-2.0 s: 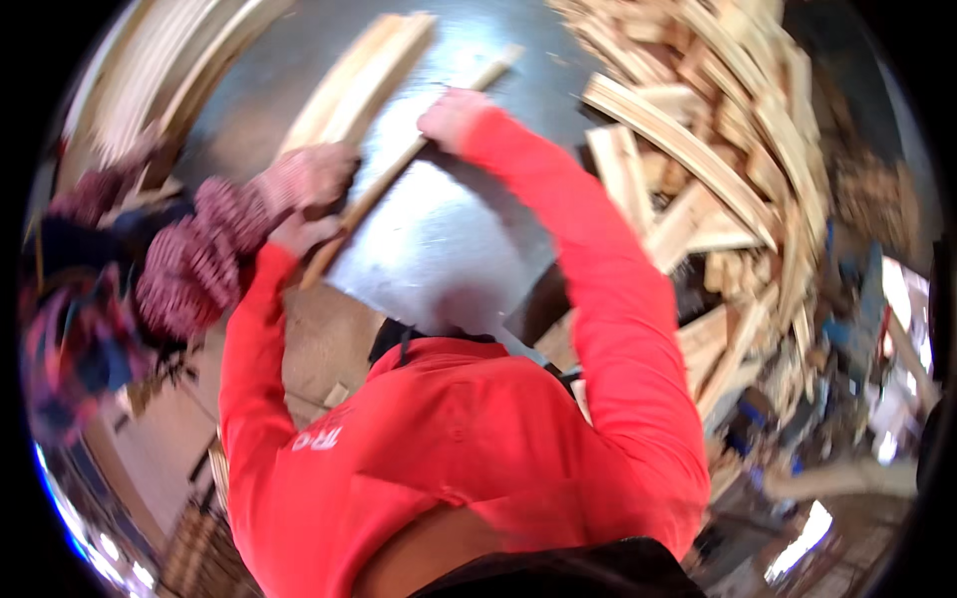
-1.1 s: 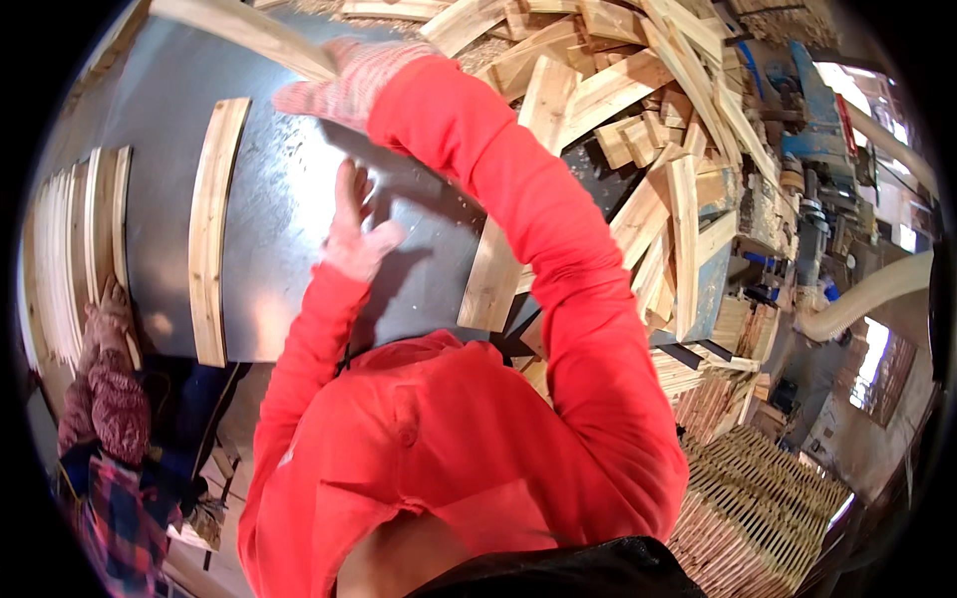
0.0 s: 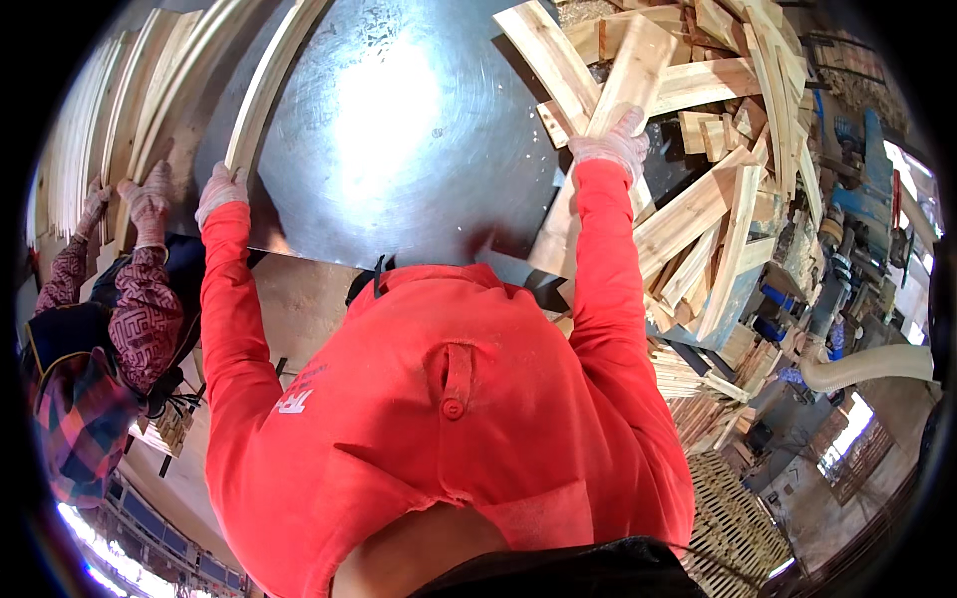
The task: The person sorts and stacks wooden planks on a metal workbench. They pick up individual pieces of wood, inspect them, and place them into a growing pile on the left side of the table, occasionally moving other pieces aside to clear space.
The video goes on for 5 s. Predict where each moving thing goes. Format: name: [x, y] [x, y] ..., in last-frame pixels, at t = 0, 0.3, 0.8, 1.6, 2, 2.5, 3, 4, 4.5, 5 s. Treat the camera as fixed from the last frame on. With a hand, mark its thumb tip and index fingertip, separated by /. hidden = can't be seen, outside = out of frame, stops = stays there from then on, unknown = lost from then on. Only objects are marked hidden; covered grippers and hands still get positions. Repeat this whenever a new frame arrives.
curved pale wooden plank: [269, 78] [262, 83] [228, 130] [228, 130] hidden hidden hidden hidden hidden hidden
pale wooden plank: [606, 142] [601, 81] [549, 83] [456, 116] [438, 89] [417, 138] [416, 117] [343, 131] [322, 121] [324, 85]
pale wooden plank: [561, 75] [561, 75] [623, 150] [429, 96] [392, 75] [380, 118] [405, 108] [342, 129] [314, 123] [313, 87]
curved wooden plank: [703, 82] [703, 82] [673, 89] [644, 96] [436, 107] [415, 149] [435, 113] [377, 118] [350, 114] [356, 78]
curved wooden plank: [688, 217] [688, 217] [688, 217] [688, 217] [688, 217] [688, 217] [611, 171] [403, 100] [378, 100] [412, 65]
left hand: [242, 168]/[225, 172] [238, 172]/[217, 171] [439, 136]/[419, 68] [434, 181]/[423, 166] [399, 194]/[359, 148] [399, 186]/[354, 145] [402, 180]/[362, 141] [374, 182]/[327, 134] [347, 162]/[320, 150] [371, 192]/[301, 148]
right hand: [575, 136]/[643, 113] [568, 129]/[626, 85] [722, 4]/outside [613, 85]/[633, 111] [452, 176]/[448, 159] [717, 206]/[754, 216] [614, 133]/[689, 132] [425, 93]/[430, 96] [363, 144]/[372, 120] [402, 129]/[405, 118]

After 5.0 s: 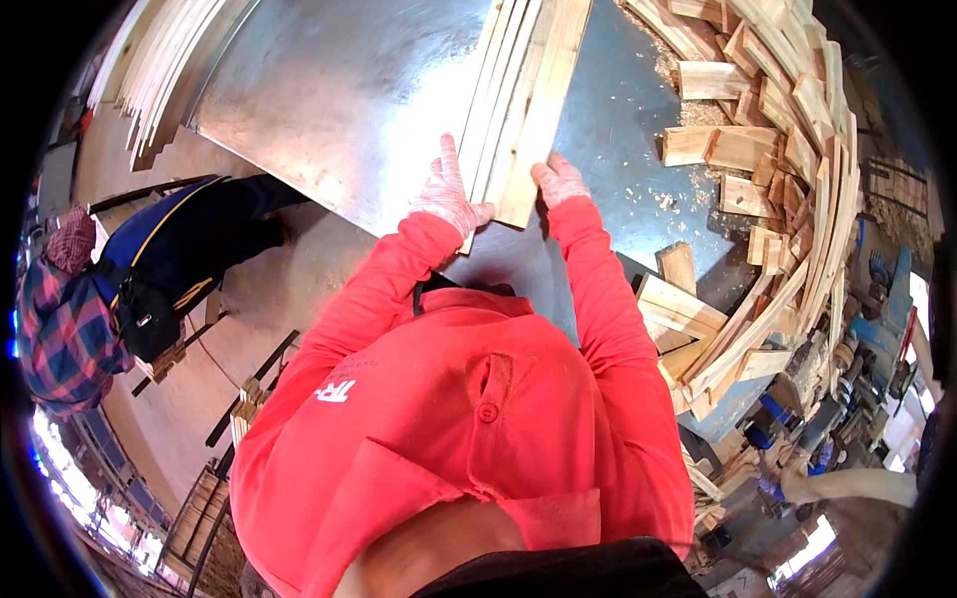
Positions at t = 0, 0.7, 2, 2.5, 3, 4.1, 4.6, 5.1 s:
pale wooden plank: [496, 97] [330, 20] [284, 66] [284, 66] hidden hidden hidden hidden
pale wooden plank: [480, 93] [325, 9] [273, 59] [273, 59] hidden hidden hidden hidden
curved wooden plank: [513, 102] [336, 29] [293, 74] [293, 74] hidden hidden hidden hidden
curved wooden plank: [546, 105] [473, 153] [344, 106] [344, 106] hidden hidden hidden hidden
bunch of curved wooden planks: hidden hidden [598, 248] [546, 164] [576, 230] [466, 86] [425, 68] [375, 151]
bunch of pale wooden planks: hidden hidden hidden hidden hidden [816, 140] [829, 164] [626, 180]
left hand: [485, 210]/[433, 141] [293, 110]/[272, 66] [512, 280]/[514, 258] [515, 251]/[527, 231] [501, 238]/[504, 200] [451, 149]/[434, 145] [376, 142]/[343, 102] [608, 191]/[630, 203]
right hand: [530, 164]/[529, 152] [620, 193]/[606, 164] [659, 325]/[678, 274] [606, 219]/[632, 191] [623, 246]/[623, 205] [795, 176]/[838, 177] [818, 188]/[837, 179] [645, 130]/[639, 121]

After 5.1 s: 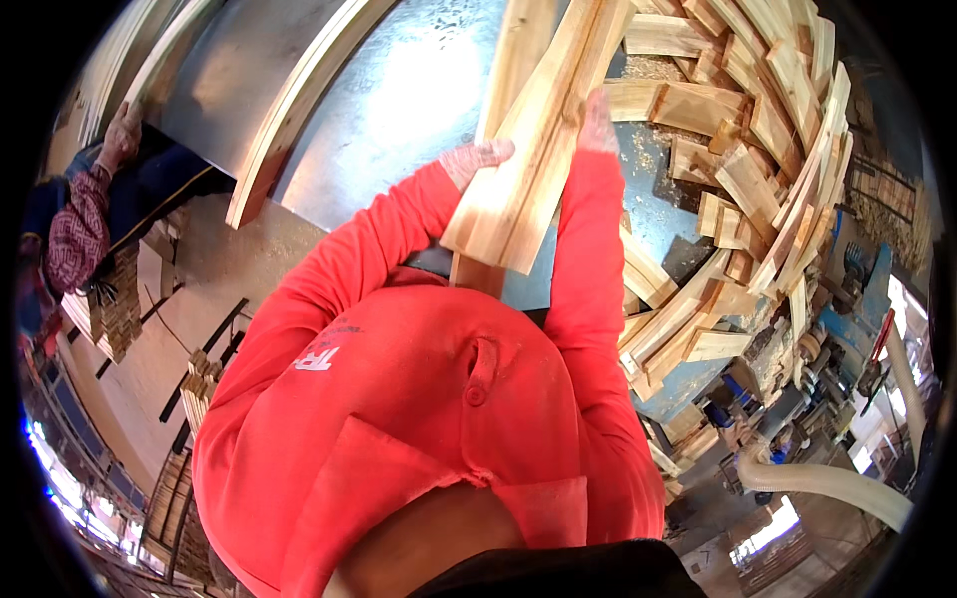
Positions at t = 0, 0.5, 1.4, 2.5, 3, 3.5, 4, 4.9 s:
bunch of pale wooden planks: [538, 135] [449, 159] [431, 113] [339, 126] [339, 126] [339, 126] [339, 126] hidden
wide wooden plank: [565, 120] [572, 160] hidden [501, 176] [439, 173] [436, 164] [453, 149] [385, 170]
yellowish wooden plank: [532, 341] [532, 341] [532, 341] [532, 341] [559, 266] [623, 199] [512, 161] [404, 161]
reddish wooden plank: [614, 252] [614, 252] [614, 252] [614, 252] [614, 252] [614, 252] [614, 252] [560, 228]
left hand: [512, 146]/[545, 160] [454, 83]/[498, 124] [430, 129]/[393, 99] [488, 188]/[484, 169] [448, 148]/[408, 126] [443, 123]/[404, 98] [450, 185]/[425, 140] [395, 159]/[403, 128]
right hand: [570, 82]/[574, 75] [614, 179]/[543, 140] [541, 220]/[575, 168] [575, 342]/[592, 291] [583, 308]/[614, 269] [710, 61]/[705, 32] [540, 113]/[531, 118] [585, 176]/[566, 164]

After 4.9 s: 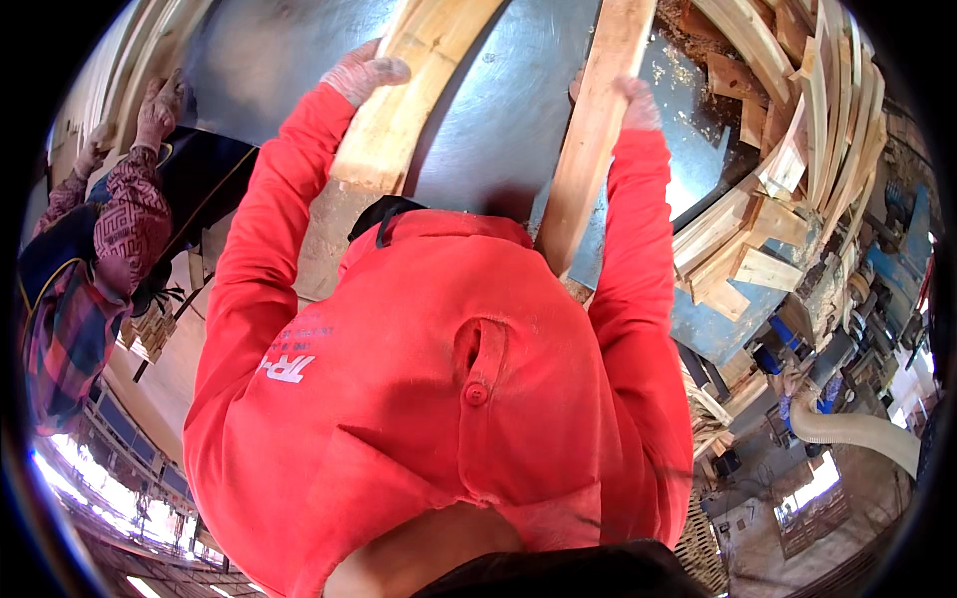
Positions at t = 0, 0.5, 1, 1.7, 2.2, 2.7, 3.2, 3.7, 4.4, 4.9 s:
wide wooden plank: [392, 82] [373, 51] [346, 6] [226, 26] [226, 26] hidden hidden hidden hidden hidden
yellowish wooden plank: [414, 82] [389, 50] [364, 5] [246, 29] [246, 29] hidden hidden hidden hidden hidden
reddish wooden plank: [598, 135] [583, 103] [377, 4] [257, 34] [257, 34] hidden hidden hidden hidden hidden
knotty wooden plank: hidden hidden hidden [757, 7] [608, 10] [513, 37] [482, 15] [452, 45] [413, 58] [382, 91]
pale wooden plank: hidden hidden hidden hidden hidden [787, 27] outside [531, 25] [438, 66] [398, 85]
brown-streaked wooden plank: hidden hidden hidden hidden hidden hidden outside outside [526, 35] [521, 29]
left hand: [401, 69]/[408, 42] [377, 87]/[348, 52] [335, 101]/[305, 53] [360, 58]/[336, 13] [576, 32]/[566, 25] [503, 70]/[497, 69] [485, 40]/[473, 38] [453, 17]/[419, 31] [426, 40]/[419, 42] [410, 10]/[367, 4]
right hand: [618, 74]/[595, 67] [618, 35]/[629, 41] [450, 34]/[461, 20] [785, 90]/[803, 84] [760, 111]/[822, 105] [785, 113]/[834, 107] [775, 67]/[836, 66] [597, 64]/[655, 37] [447, 114]/[492, 59] [511, 80]/[540, 59]

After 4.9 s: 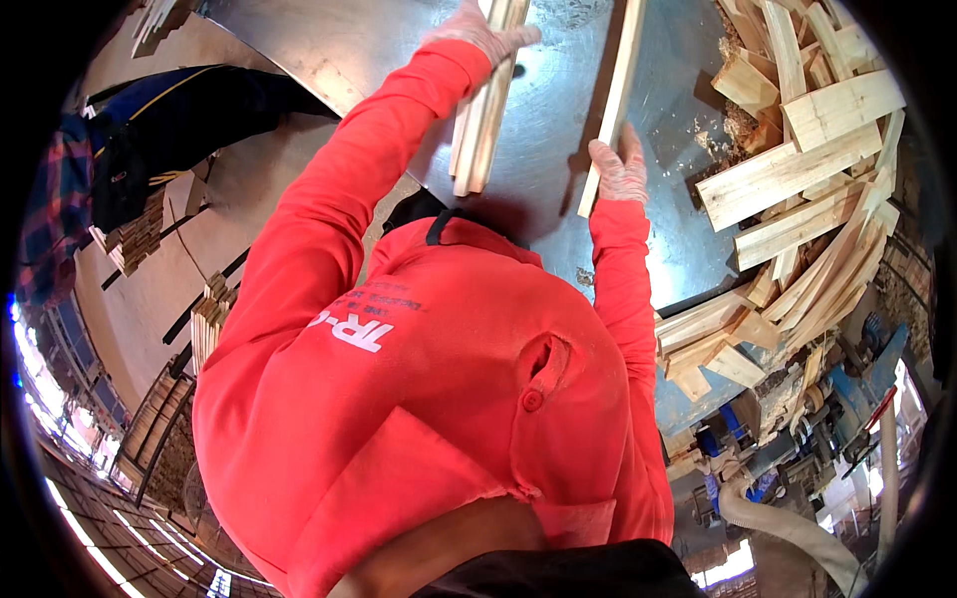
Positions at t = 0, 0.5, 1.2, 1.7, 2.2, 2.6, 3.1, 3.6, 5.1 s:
knotty wooden plank: [476, 105] [435, 86] outside outside outside hidden hidden hidden hidden
pale wooden plank: [490, 105] [454, 94] outside outside outside hidden hidden hidden hidden
brown-streaked wooden plank: [616, 97] [549, 91] [569, 45] [569, 45] [569, 45] [569, 45] [569, 45] [569, 45] [539, 74]
curved pale wooden plank: [842, 108] [842, 108] [848, 99] [776, 115] [720, 136] outside outside [546, 50] [349, 64]
pair of pale wooden planks: [785, 172] [785, 172] [785, 172] [785, 172] [785, 172] [827, 176] [778, 220] [696, 138] [627, 114]
left hand: [527, 36]/[484, 9] [456, 35]/[448, 34] [360, 53]/[317, 24] [666, 114]/[659, 89] [597, 182]/[620, 197] [366, 79]/[376, 74] [371, 96]/[366, 80] [467, 141]/[477, 109] [562, 158]/[536, 87]
right hand: [591, 140]/[617, 128] [526, 137]/[548, 105] [766, 84]/[824, 118] [653, 141]/[679, 129] [747, 120]/[805, 165] [771, 181]/[827, 211] [734, 270]/[747, 216] [600, 170]/[611, 147] [582, 158]/[607, 139]

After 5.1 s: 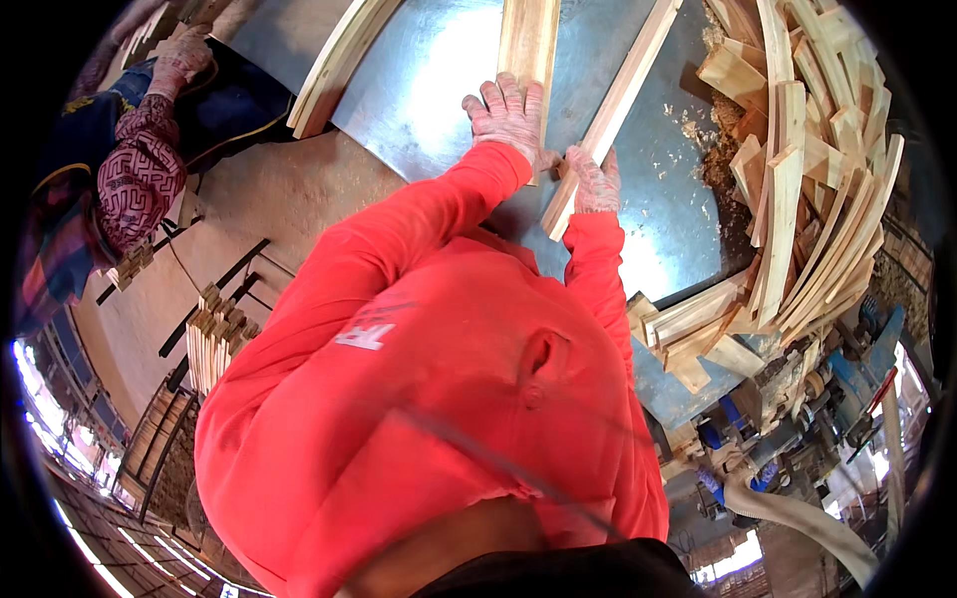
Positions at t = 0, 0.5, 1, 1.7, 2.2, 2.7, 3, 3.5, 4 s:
brown-streaked wooden plank: [526, 67] [517, 53] outside outside outside outside hidden hidden hidden
pair of pale wooden planks: [616, 108] [622, 106] [621, 100] [574, 99] [566, 108] stops
curved wooden plank: hidden hidden hidden [783, 126] [649, 125] [478, 8] outside outside outside
wide pale wooden plank: hidden hidden hidden [760, 175] [699, 169] [569, 77] [661, 29] [702, 115] [581, 55]
curved pale wooden plank: hidden hidden hidden hidden hidden hidden hidden [807, 169] [786, 134]
left hand: [550, 152]/[524, 81] [497, 106]/[478, 78] [303, 48]/[294, 32] [539, 150]/[539, 142] [533, 107]/[547, 15] [439, 135]/[495, 127] [376, 63]/[378, 41] [516, 104]/[514, 55] [545, 110]/[524, 59]
right hand: [571, 152]/[596, 134] [568, 160]/[598, 139] [574, 162]/[591, 143] [735, 242]/[789, 227] [705, 145]/[706, 115] [607, 36]/[591, 7] [730, 71]/[783, 38] [689, 97]/[687, 79] [729, 204]/[777, 226]

